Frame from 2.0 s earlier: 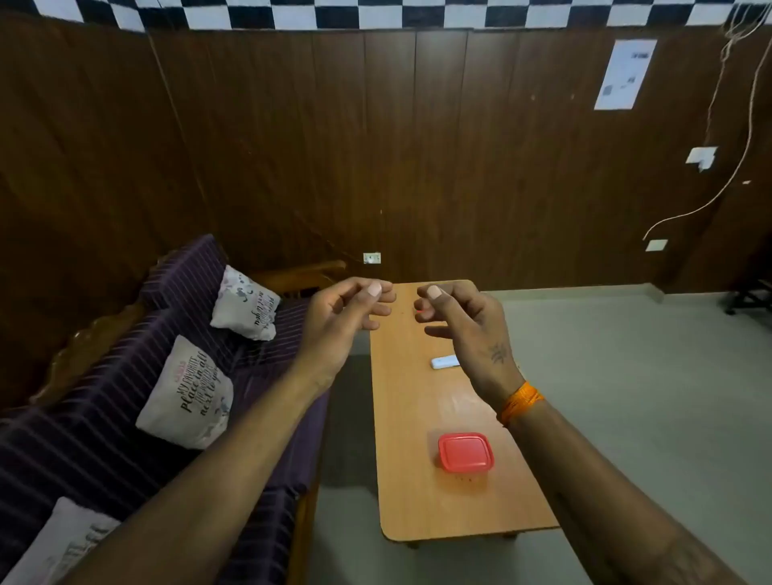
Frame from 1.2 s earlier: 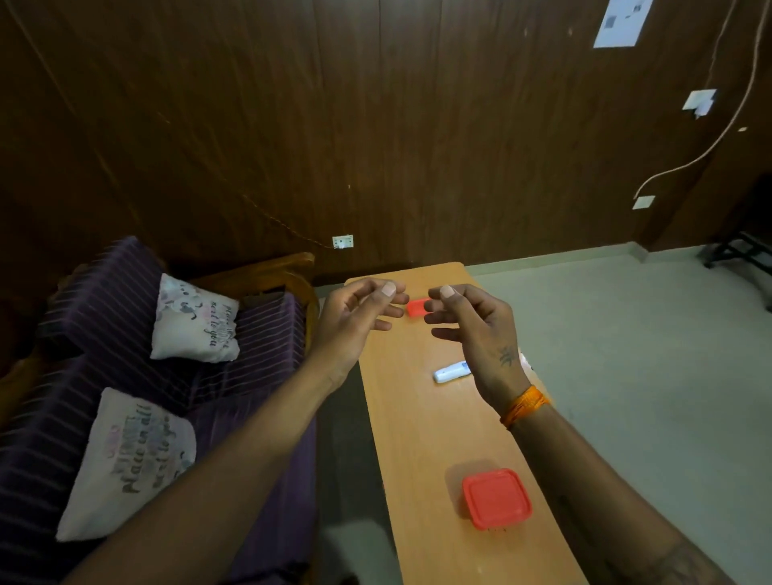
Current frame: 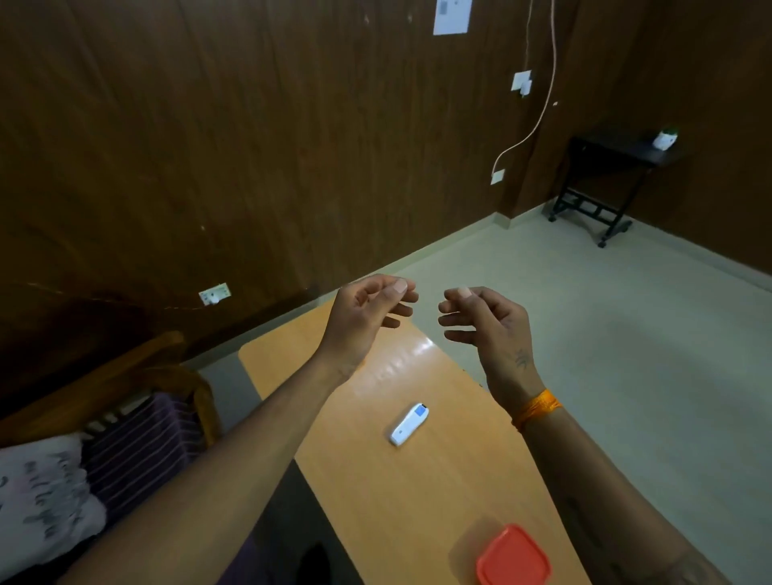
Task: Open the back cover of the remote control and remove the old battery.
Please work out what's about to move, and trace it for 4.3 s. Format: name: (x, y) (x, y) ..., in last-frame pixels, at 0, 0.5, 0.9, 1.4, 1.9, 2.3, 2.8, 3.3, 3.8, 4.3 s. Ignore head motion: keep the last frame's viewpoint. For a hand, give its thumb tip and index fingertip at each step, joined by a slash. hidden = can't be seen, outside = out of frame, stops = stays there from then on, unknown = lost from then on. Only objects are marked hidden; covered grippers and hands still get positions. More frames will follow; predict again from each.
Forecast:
white remote control: (409, 425) (409, 425) (409, 425) (409, 425) (409, 425) (409, 425) (409, 425) (410, 423) (378, 438) (364, 446)
white battery cover: (402, 434) (402, 434) (402, 434) (402, 434) (402, 434) (402, 434) (402, 434) (396, 435) (357, 451) (337, 460)
left hand: (396, 282)/(409, 286) (404, 236)/(416, 243) (416, 248)/(427, 256) (427, 296)/(434, 305) (404, 372)/(409, 378) (398, 402)/(401, 406) (386, 421)/(393, 419) (393, 426)/(402, 421) (367, 434)/(370, 437) (354, 444)/(355, 452)
right hand: (467, 289)/(446, 298) (449, 255)/(438, 256) (453, 275)/(444, 274) (454, 322)/(446, 321) (430, 402)/(425, 400) (417, 431)/(413, 431) (408, 434)/(405, 435) (404, 429)/(406, 432) (367, 448)/(371, 447) (356, 447)/(354, 453)

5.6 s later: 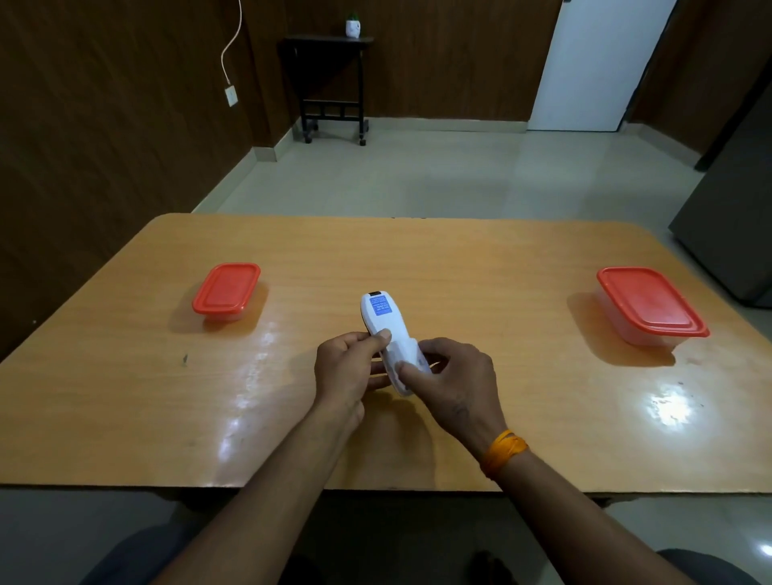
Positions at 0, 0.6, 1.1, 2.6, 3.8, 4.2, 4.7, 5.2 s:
white remote control: (390, 334) (395, 365) stops
white battery cover: (408, 361) (455, 361) stops
red battery: hidden (397, 384) (397, 384) (397, 384) hidden (381, 379) stops
left hand: (388, 336)/(388, 341) (395, 350)/(384, 371) (388, 354)/(381, 364) (378, 365)/(379, 353) (376, 382)/(388, 348) (381, 383)/(393, 369) (379, 384)/(395, 368) (376, 379)/(391, 361)
right hand: (399, 361)/(411, 350) (442, 367)/(468, 364) (430, 357)/(439, 354) (408, 364)/(414, 362) (399, 380)/(399, 364) (394, 377)/(394, 362) (396, 397)/(396, 382) (399, 394)/(390, 390)

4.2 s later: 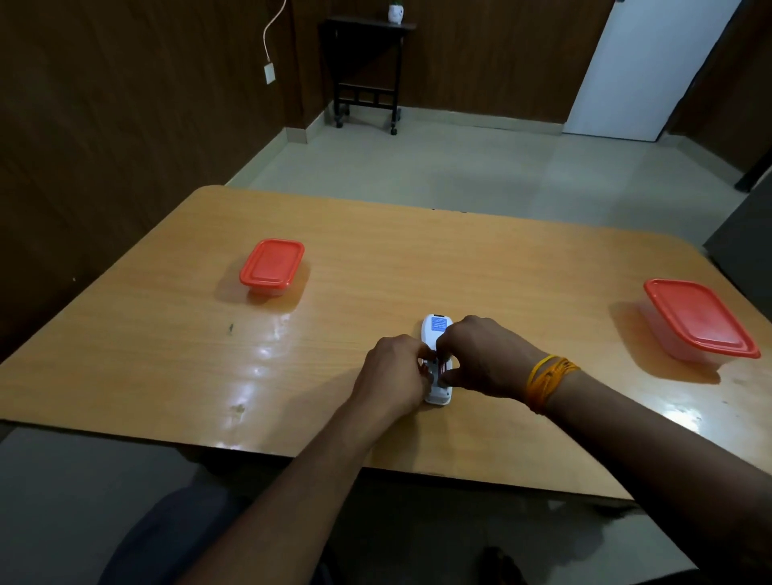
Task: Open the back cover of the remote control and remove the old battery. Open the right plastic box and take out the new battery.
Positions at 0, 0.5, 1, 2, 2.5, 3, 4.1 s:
red battery: (425, 367) (424, 366) (423, 364) (542, 403) (544, 396) (541, 395) (534, 406)
left hand: (425, 370)/(437, 358) (423, 371)/(438, 357) (420, 366)/(434, 349) (557, 406)/(545, 393) (560, 395)/(552, 393) (564, 395)/(549, 384) (709, 359)/(684, 320)
right hand: (439, 365)/(438, 351) (443, 385)/(442, 371) (445, 382)/(434, 378) (582, 406)/(585, 410) (571, 399)/(585, 417) (573, 397)/(589, 416) (750, 364)/(748, 339)

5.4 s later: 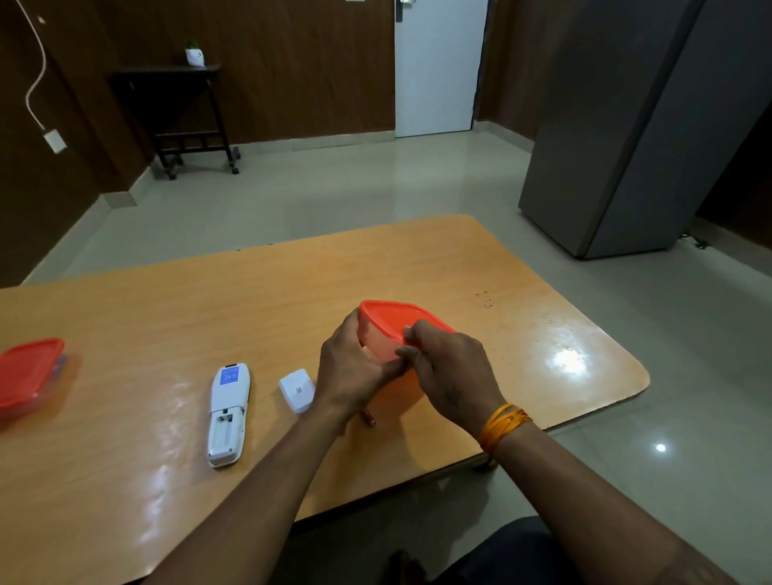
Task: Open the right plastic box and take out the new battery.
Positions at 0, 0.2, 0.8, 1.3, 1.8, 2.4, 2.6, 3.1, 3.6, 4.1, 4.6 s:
red battery: (339, 420) (339, 420) (339, 420) (339, 420) (339, 420) (340, 417) (340, 416) (341, 414) (359, 327) hidden hidden
red battery: (368, 417) (368, 417) (368, 417) (368, 417) (368, 417) (368, 417) (368, 417) (359, 409) (385, 314) (386, 319) (390, 328)
larger clear plastic box: (386, 341) (383, 340) (380, 342) (383, 334) (382, 319) (377, 327) stops
larger red box lid: (402, 318) (392, 316) (387, 316) (427, 279) (460, 356) (448, 387) (440, 388) stops
left hand: (418, 352)/(366, 304) (418, 352)/(365, 299) (399, 362)/(351, 305) (384, 369)/(342, 317) (386, 352)/(347, 331) (362, 373)/(344, 349) (346, 399)/(334, 397) (347, 409)/(334, 408) (359, 325)/(351, 338) (363, 320)/(361, 320) (381, 326)/(380, 328)
right hand: (400, 342)/(413, 346) (403, 336)/(415, 336) (414, 338)/(415, 321) (451, 287)/(452, 300) (503, 333)/(496, 337) (474, 352)/(487, 350) (423, 365)/(434, 358) (369, 406)/(381, 404) (388, 314)/(400, 324) (392, 314)/(406, 312) (442, 330)/(444, 340)

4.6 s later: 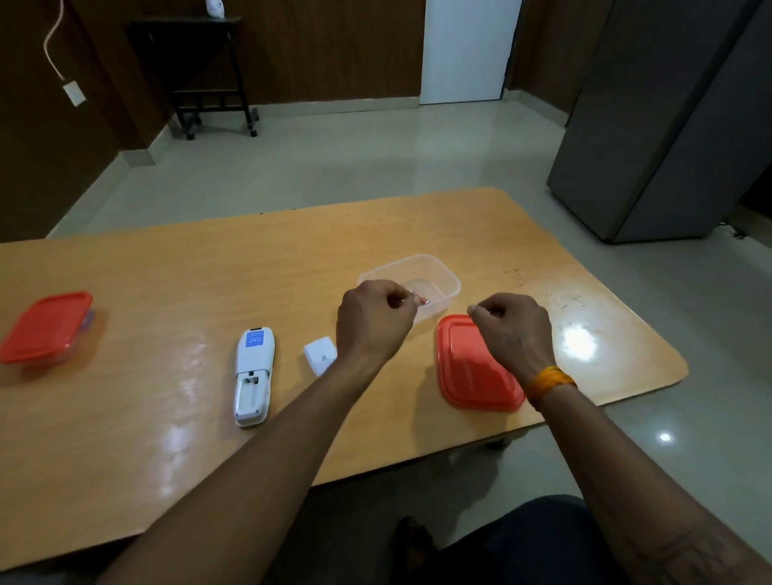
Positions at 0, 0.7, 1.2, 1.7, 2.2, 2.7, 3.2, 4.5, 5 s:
larger clear plastic box: (416, 286) (416, 286) (416, 286) (416, 286) (416, 286) (416, 286) (416, 286) (402, 328) (396, 339)
larger red box lid: (475, 364) (493, 365) (513, 334) (442, 283) (415, 283) (419, 271) (409, 280) (401, 313) (396, 326)
left hand: (413, 297)/(411, 300) (453, 378)/(446, 370) (431, 311)/(436, 339) (380, 293)/(386, 290) (371, 271)/(369, 273) (373, 257)/(376, 257) (365, 271)/(367, 272) (358, 285)/(370, 317) (353, 262)/(366, 317)
right hand: (474, 306)/(475, 316) (505, 357)/(522, 377) (534, 335)/(541, 324) (480, 305)/(469, 291) (457, 298)/(449, 287) (443, 281)/(457, 287) (428, 289)/(449, 297) (432, 264)/(417, 314) (433, 268)/(419, 317)

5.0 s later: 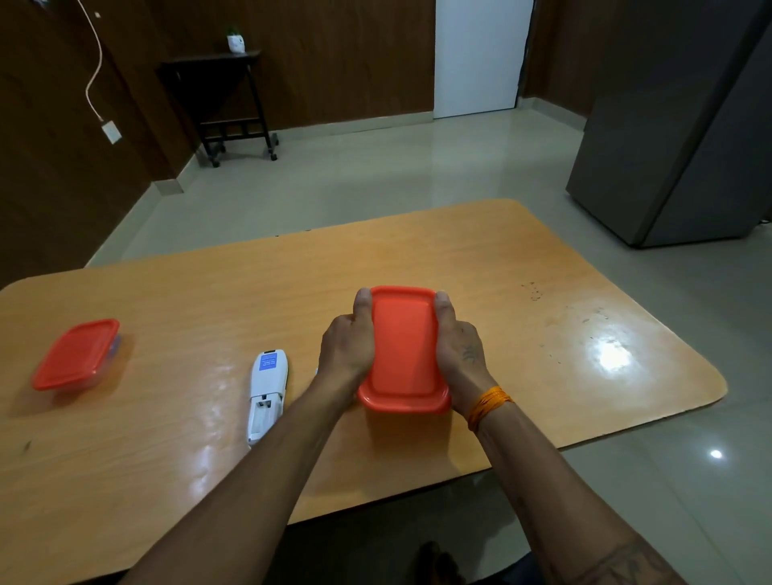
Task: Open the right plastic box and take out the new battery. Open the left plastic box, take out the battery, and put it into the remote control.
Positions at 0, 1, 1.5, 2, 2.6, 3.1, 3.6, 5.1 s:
larger clear plastic box: (404, 362) (454, 316) (493, 245) (508, 217) (507, 215) (507, 215) (507, 215) hidden
larger red box lid: (404, 349) (452, 288) (494, 223) (509, 197) (509, 197) (509, 197) (509, 197) hidden
small plastic box with red lid: (77, 356) (77, 356) (77, 356) (77, 356) (77, 356) (77, 356) (77, 356) (93, 375)
left hand: (360, 284)/(375, 339) (433, 301)/(421, 306) (495, 243)/(477, 240) (506, 215)/(491, 211) (494, 213)/(477, 208) (400, 275)/(408, 268) (204, 352)/(223, 342) (65, 415)/(3, 389)
right hand: (442, 287)/(430, 337) (485, 289)/(489, 305) (523, 228)/(526, 231) (526, 209)/(539, 204) (540, 204)/(541, 204) (455, 250)/(446, 253) (274, 332)/(263, 334) (69, 400)/(66, 386)

